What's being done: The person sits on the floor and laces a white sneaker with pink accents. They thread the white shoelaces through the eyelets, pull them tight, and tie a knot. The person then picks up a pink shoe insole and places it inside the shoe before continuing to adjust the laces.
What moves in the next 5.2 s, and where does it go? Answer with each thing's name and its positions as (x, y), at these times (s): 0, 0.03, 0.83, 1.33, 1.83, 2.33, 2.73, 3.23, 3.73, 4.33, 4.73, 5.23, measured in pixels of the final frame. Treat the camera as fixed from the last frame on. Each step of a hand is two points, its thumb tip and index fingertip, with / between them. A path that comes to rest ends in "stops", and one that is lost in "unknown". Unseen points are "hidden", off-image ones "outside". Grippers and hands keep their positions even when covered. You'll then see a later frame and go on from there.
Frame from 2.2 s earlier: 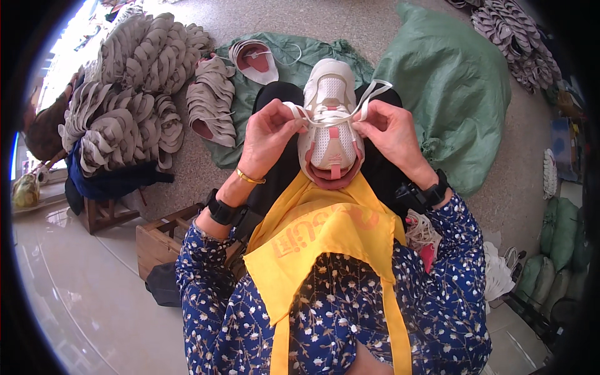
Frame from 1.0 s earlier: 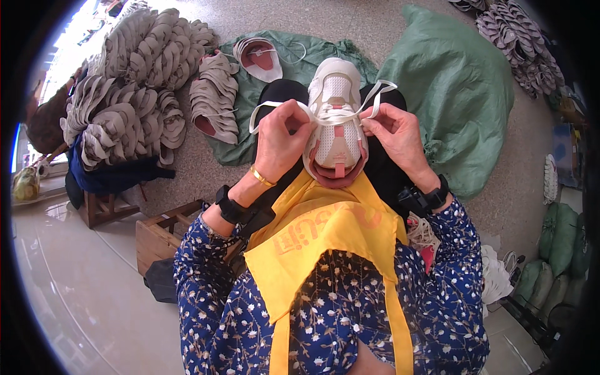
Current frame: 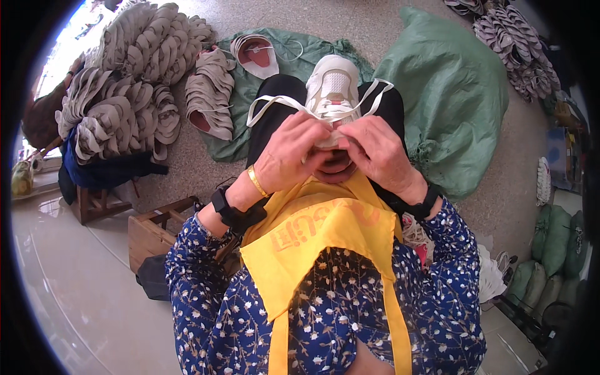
left hand: (321, 151)/(325, 133) (320, 147)/(323, 130) (324, 112)/(318, 110) (323, 111)/(318, 109) (322, 110)/(317, 108) (323, 110)/(316, 108) (323, 110)/(317, 108) (316, 110)/(316, 113) (321, 145)/(320, 130) (311, 140)/(305, 128) (342, 162)/(349, 145) (345, 172)/(357, 147)
right hand: (346, 147)/(343, 125) (345, 144)/(343, 122) (354, 113)/(351, 105) (353, 112)/(351, 105) (352, 111)/(350, 106) (351, 111)/(349, 106) (352, 111)/(349, 106) (356, 136)/(356, 126) (353, 159)/(354, 153) (361, 133)/(366, 119) (361, 135)/(364, 120) (362, 135)/(361, 121)

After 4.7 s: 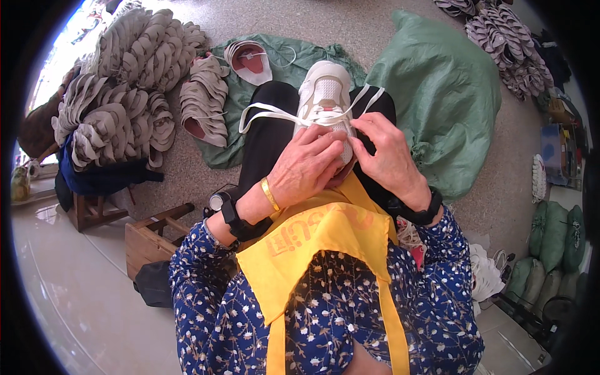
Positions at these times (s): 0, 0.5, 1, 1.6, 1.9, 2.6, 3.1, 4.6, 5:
white sneaker with pink accents: (326, 122) (326, 122) (328, 122) (326, 122) (326, 120) (326, 114) (330, 121) (328, 123) (332, 145)
white shoelace: (326, 117) (326, 118) (327, 117) (325, 118) (324, 115) (320, 112) (323, 118) (329, 119) (330, 129)
left hand: (336, 167)/(342, 150) (339, 176)/(350, 152) (312, 147)/(310, 134) (307, 143)/(300, 128) (307, 140)/(300, 127) (310, 138)/(307, 130) (310, 137)/(306, 123) (306, 138)/(304, 135) (322, 144)/(323, 133)
right hand: (354, 140)/(356, 125) (355, 139)/(353, 125) (354, 139)/(352, 130) (337, 147)/(339, 142) (318, 138)/(319, 133) (315, 129)/(318, 127) (343, 161)/(351, 163) (375, 118)/(376, 127) (351, 110)/(344, 112)

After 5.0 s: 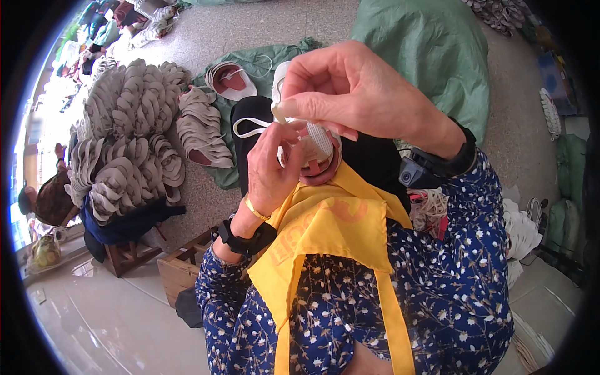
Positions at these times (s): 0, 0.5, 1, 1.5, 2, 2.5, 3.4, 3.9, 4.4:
white sneaker with pink accents: (314, 141) (302, 122) stops
left hand: (300, 144)/(296, 134) (291, 143)/(288, 146) (227, 170)/(225, 179) (270, 126)/(260, 130) (274, 145)/(266, 147) (281, 130)/(268, 135) (282, 134)/(272, 132) (288, 141)/(266, 131) (276, 151)/(263, 147)
right hand: (284, 111)/(287, 113) (340, 83)/(347, 96) (452, 115)/(454, 122) (376, 132)/(370, 127) (350, 129)/(355, 132) (385, 137)/(391, 139) (327, 115)/(327, 110) (332, 116)/(331, 107) (329, 132)/(328, 108)

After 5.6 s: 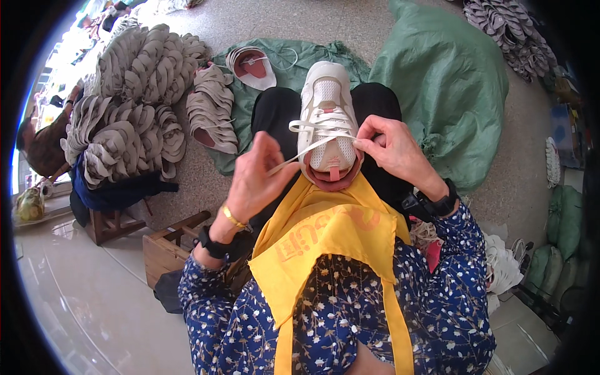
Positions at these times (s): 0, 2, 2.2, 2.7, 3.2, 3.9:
left hand: (294, 162)/(276, 150) (306, 151)/(300, 150) (297, 143)/(293, 144) (326, 147)/(320, 144) (314, 140)/(312, 134) (321, 141)/(317, 134)
right hand: (357, 142)/(364, 141) (339, 135)/(339, 136) (398, 117)/(409, 132) (370, 137)/(369, 131) (348, 137)/(352, 134) (346, 133)/(349, 132)

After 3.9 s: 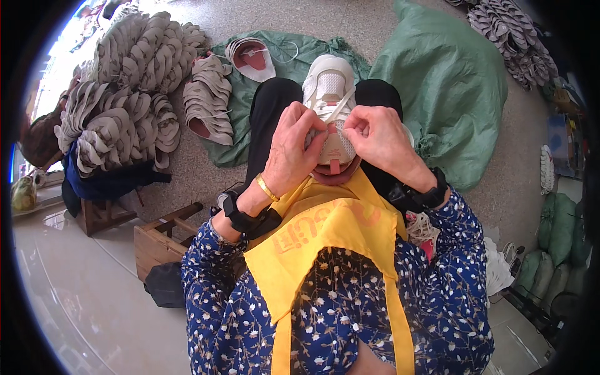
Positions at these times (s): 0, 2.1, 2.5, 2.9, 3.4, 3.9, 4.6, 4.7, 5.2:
white shoelace: (332, 115) (322, 125) (328, 120) (338, 116) (340, 116) (334, 123) (330, 119) (330, 119) (323, 125)
left hand: (322, 134)/(319, 127) (207, 147)/(201, 140) (308, 132)/(306, 121) (321, 119)/(326, 109) (325, 129)/(324, 123) (319, 130)/(314, 125) (269, 105)/(260, 108) (266, 103)/(257, 107) (291, 120)/(294, 108)
right hand: (347, 128)/(351, 127) (341, 118)/(345, 111) (355, 128)/(356, 123) (358, 133)/(362, 128) (351, 125)/(347, 118) (346, 133)/(347, 129) (423, 137)/(421, 136) (417, 139)/(415, 139) (343, 139)/(345, 135)

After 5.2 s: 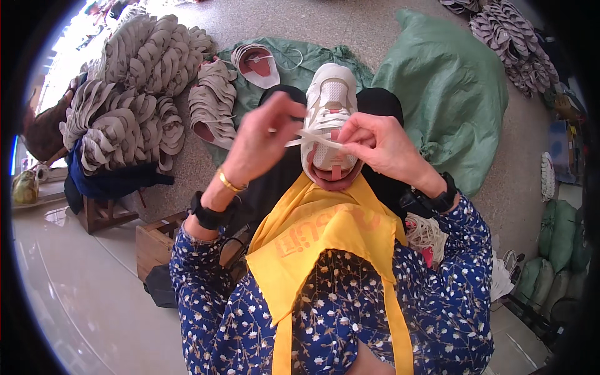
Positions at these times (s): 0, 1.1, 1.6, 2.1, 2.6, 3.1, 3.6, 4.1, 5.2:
white shoelace: (325, 131) (330, 121) (331, 120) (332, 123) (334, 127) (336, 129) (338, 131) (343, 131) (334, 130)
left hand: (294, 126)/(297, 114) (318, 138)/(312, 136) (327, 139)/(321, 137) (327, 137)/(326, 134) (318, 139)/(313, 132) (290, 115)/(294, 106) (307, 136)/(307, 129) (323, 135)/(323, 127) (305, 136)/(297, 135)
right hand: (344, 146)/(346, 142) (342, 177)/(341, 168) (349, 160)/(347, 154) (347, 133)/(348, 128) (376, 116)/(377, 119) (475, 103)/(464, 98) (478, 117)/(475, 110) (373, 142)/(371, 130) (375, 137)/(378, 137)

